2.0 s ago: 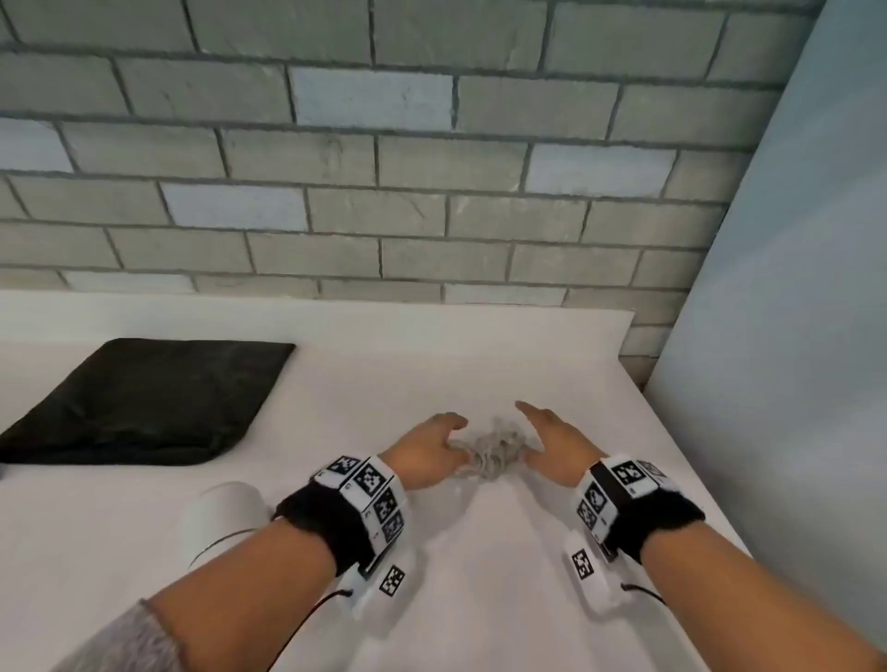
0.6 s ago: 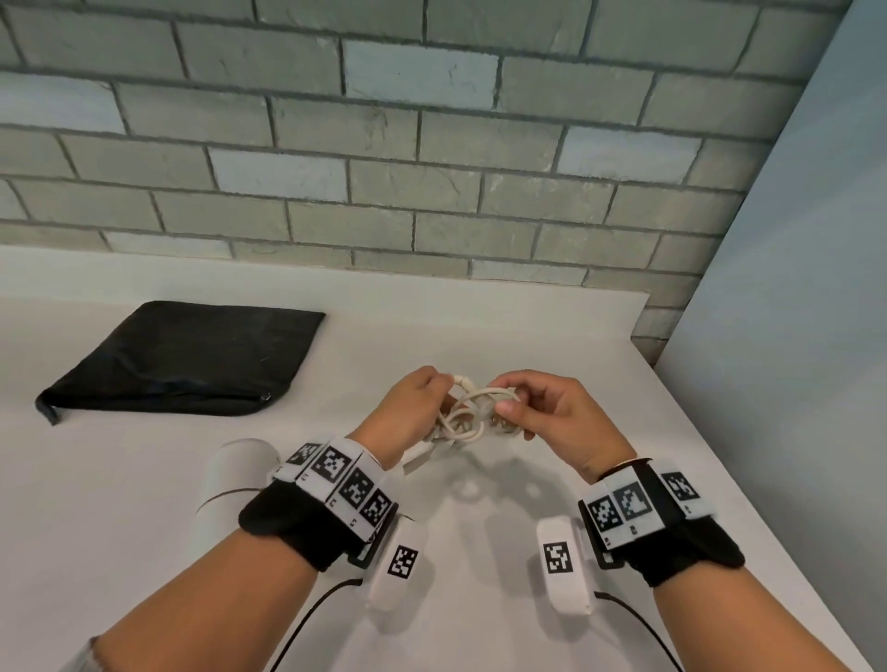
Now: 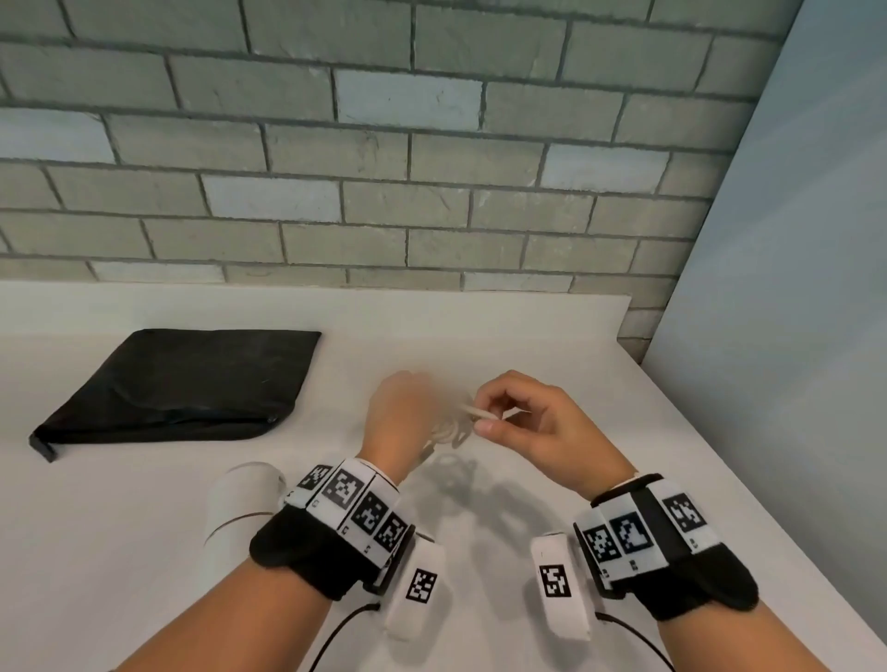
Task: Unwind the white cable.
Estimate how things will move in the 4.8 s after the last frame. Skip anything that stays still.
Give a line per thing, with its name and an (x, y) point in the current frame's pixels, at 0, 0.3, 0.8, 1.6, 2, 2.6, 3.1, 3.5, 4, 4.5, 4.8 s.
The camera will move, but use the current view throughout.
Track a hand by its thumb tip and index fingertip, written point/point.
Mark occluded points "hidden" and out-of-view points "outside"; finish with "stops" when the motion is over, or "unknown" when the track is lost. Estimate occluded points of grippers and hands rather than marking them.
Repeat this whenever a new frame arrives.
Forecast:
white power cable: (452, 427) (442, 422) (457, 422) (472, 419) (489, 423) (521, 432) (529, 428) (523, 441) (525, 432) (514, 465) (510, 460)
left hand: (418, 375)/(427, 402) (431, 370)/(442, 394) (439, 360)/(440, 386) (425, 341)/(442, 352) (489, 373)/(481, 391) (477, 364)/(477, 396) (470, 372)/(482, 370) (463, 372)/(481, 374) (485, 337)/(502, 335) (532, 370)/(517, 358) (516, 369)/(517, 376)
right hand: (475, 426)/(473, 417) (463, 446)/(453, 442) (474, 420)/(476, 401) (476, 405)/(478, 371) (503, 377)/(505, 383) (547, 375)/(530, 377) (577, 376)/(574, 393) (581, 374)/(565, 382) (562, 374)/(538, 371) (537, 388)/(542, 393) (547, 388)/(550, 392)

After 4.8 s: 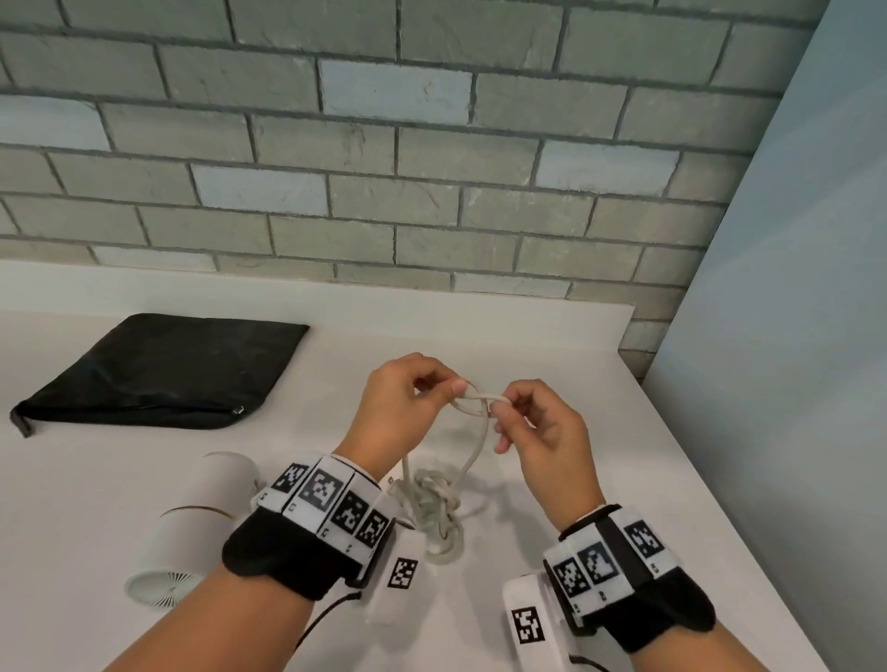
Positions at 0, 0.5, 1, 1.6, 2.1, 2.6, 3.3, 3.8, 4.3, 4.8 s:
white power cable: (443, 478) (454, 491) (449, 468) (446, 443) (437, 465) (443, 457) (458, 467) (441, 466) (446, 468) (453, 453)
left hand: (465, 380)/(466, 387) (460, 395)/(456, 408) (423, 379)/(422, 399) (406, 369)/(415, 386) (411, 361)/(412, 378) (418, 345)/(422, 363) (430, 462)/(459, 441) (432, 443)/(440, 432) (436, 404)/(422, 421) (436, 398)/(431, 402)
right hand: (494, 403)/(496, 408) (492, 422)/(489, 434) (513, 405)/(509, 412) (545, 391)/(527, 403) (490, 447)/(485, 433) (539, 453)/(512, 444) (496, 391)/(491, 388) (430, 465)/(443, 436) (474, 426)/(463, 428) (474, 428)/(472, 438)

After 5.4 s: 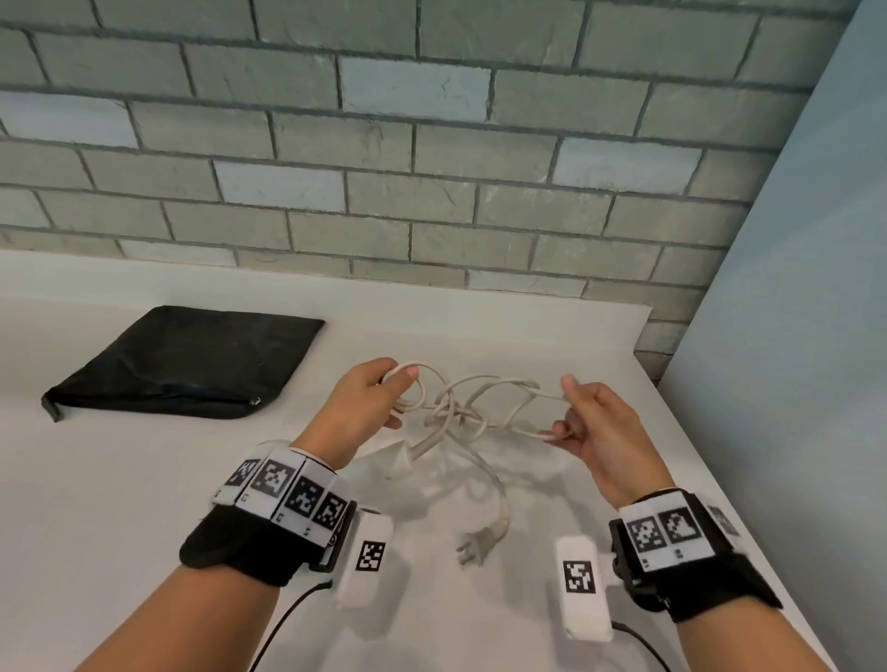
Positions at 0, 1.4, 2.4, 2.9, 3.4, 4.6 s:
white power cable: (462, 418) (451, 439) (477, 392) (461, 420) (489, 422) (470, 425)
left hand: (412, 363)/(405, 391) (442, 386)/(431, 412) (422, 378)/(411, 376) (444, 367)/(429, 374) (459, 378)/(469, 396) (439, 365)/(446, 399)
right hand: (565, 377)/(576, 403) (483, 398)/(481, 401) (613, 369)/(596, 363) (501, 380)/(485, 390) (531, 377)/(523, 342) (600, 376)/(592, 378)

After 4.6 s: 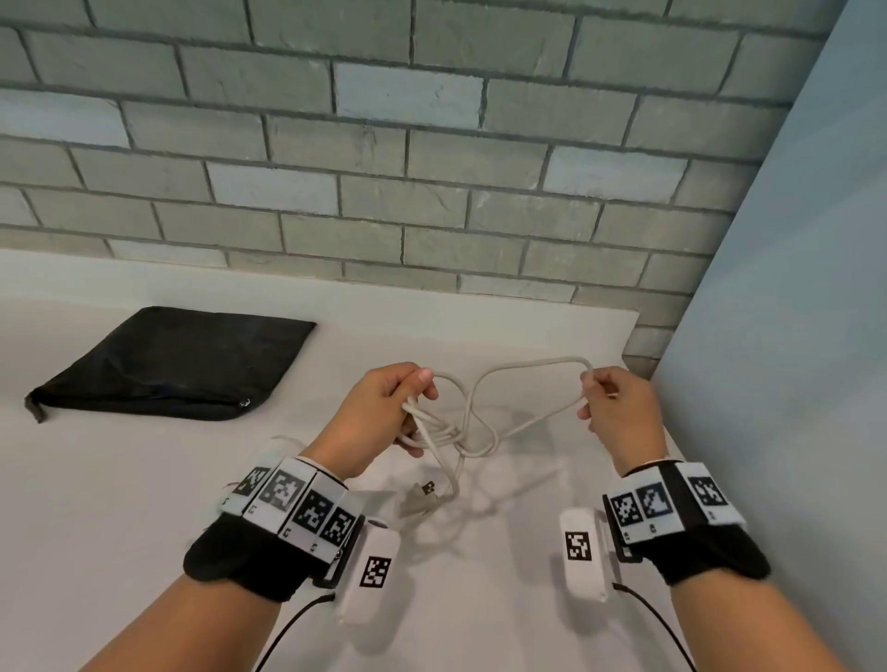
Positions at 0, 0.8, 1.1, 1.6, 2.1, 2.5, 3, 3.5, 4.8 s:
white power cable: (460, 427) (461, 456) (461, 447) (464, 451) (455, 435) (461, 437) (474, 456) (482, 467) (482, 416)
left hand: (430, 367)/(436, 401) (457, 402)/(457, 427) (438, 386)/(444, 414) (454, 391)/(462, 414) (425, 385)/(427, 412) (421, 363)/(429, 390) (451, 374)/(451, 350) (490, 415)/(466, 388) (439, 344)/(442, 372)
right hand: (588, 379)/(580, 381) (569, 319)/(559, 326) (609, 318)/(610, 311) (485, 387)/(483, 379) (602, 333)/(596, 319) (491, 385)/(494, 387) (466, 420)/(455, 420) (471, 407)/(462, 362) (561, 377)/(546, 398)

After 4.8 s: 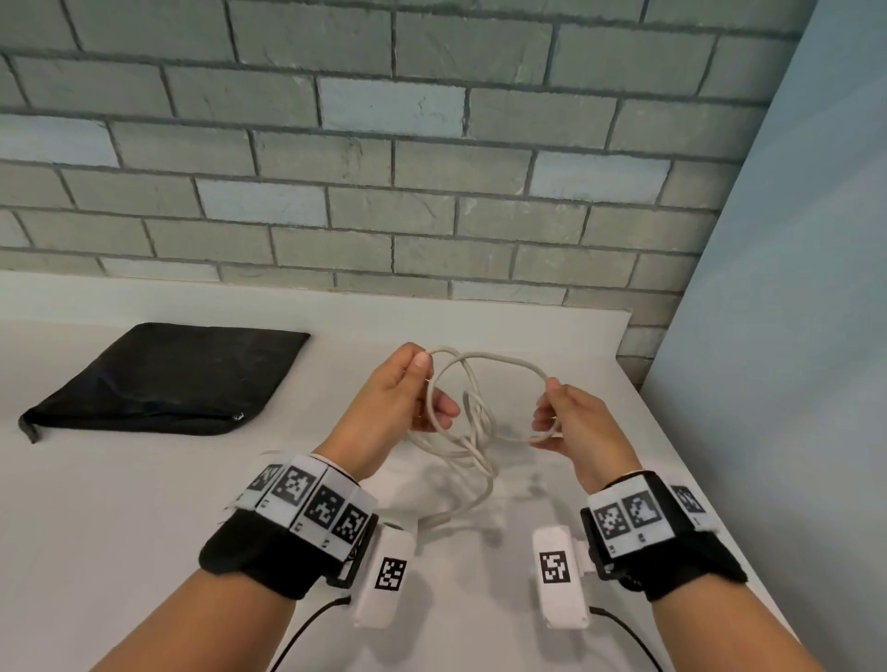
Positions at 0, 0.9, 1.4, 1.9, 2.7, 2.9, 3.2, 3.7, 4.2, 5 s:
white power cable: (471, 423) (458, 406) (445, 426) (449, 421) (454, 420) (450, 397) (441, 389) (461, 431) (468, 435) (450, 449)
left hand: (426, 352)/(429, 380) (412, 366)/(410, 394) (425, 362)/(426, 393) (407, 361)/(411, 389) (402, 374)/(399, 400) (379, 364)/(383, 390) (362, 352)/(371, 374) (429, 368)/(434, 392) (436, 393)/(437, 417) (430, 375)/(426, 401)
right hand: (549, 381)/(536, 402) (624, 323)/(617, 329) (452, 412)/(451, 406) (570, 345)/(561, 359) (498, 402)/(495, 406) (520, 397)/(549, 387) (612, 362)/(609, 378) (502, 396)/(480, 337) (566, 306)/(561, 319) (457, 403)/(468, 405)

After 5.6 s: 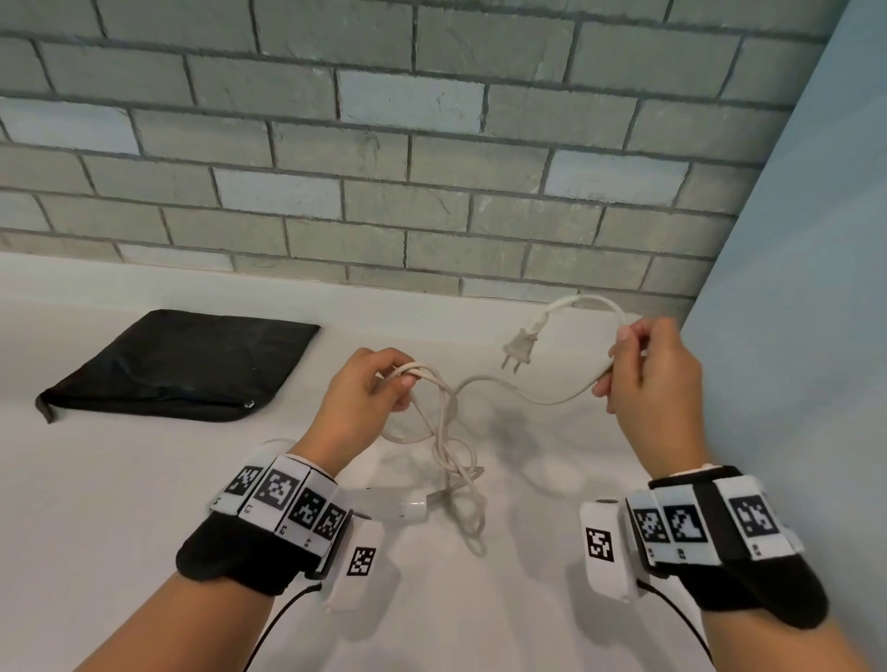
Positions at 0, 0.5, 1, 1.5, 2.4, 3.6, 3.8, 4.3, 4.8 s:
white power cable: (455, 406) (466, 432) (489, 398) (482, 381) (479, 405) (455, 445) (457, 436) (455, 437) (500, 439)
left hand: (410, 373)/(421, 373) (452, 372)/(461, 373) (492, 410)/(474, 428) (407, 350)/(405, 374) (473, 370)/(468, 389) (363, 308)/(366, 329) (359, 319)/(372, 340) (428, 382)/(437, 377) (458, 492)/(462, 507)
right hand: (622, 325)/(616, 341) (471, 432)/(463, 380) (498, 375)/(511, 369) (539, 388)/(537, 391) (508, 392)/(502, 342) (567, 390)/(548, 403) (583, 399)/(569, 405) (545, 437)/(548, 399) (596, 371)/(590, 381)

